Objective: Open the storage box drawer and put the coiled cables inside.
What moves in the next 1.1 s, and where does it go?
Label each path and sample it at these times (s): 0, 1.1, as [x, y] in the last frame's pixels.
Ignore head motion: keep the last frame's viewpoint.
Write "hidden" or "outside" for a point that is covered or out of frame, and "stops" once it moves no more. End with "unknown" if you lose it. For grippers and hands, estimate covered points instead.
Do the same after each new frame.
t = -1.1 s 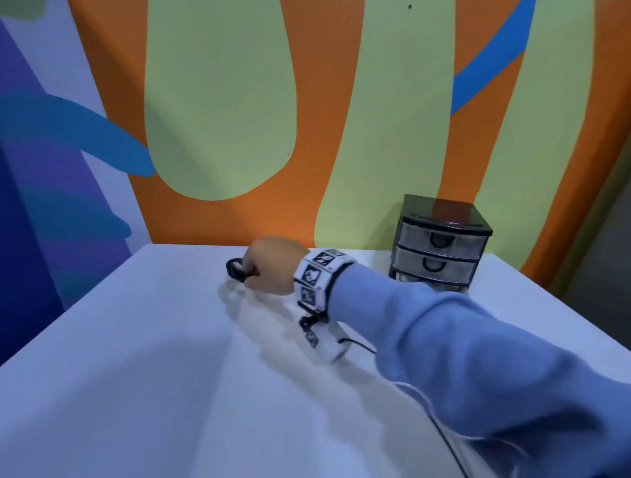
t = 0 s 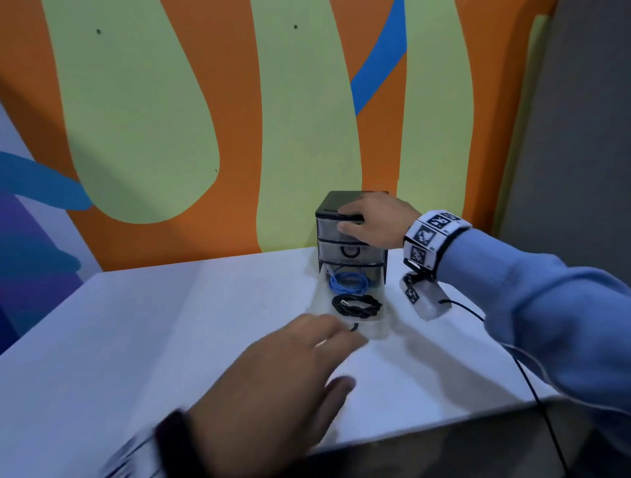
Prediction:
clear plastic drawer with black handle: [355, 313] [360, 278]

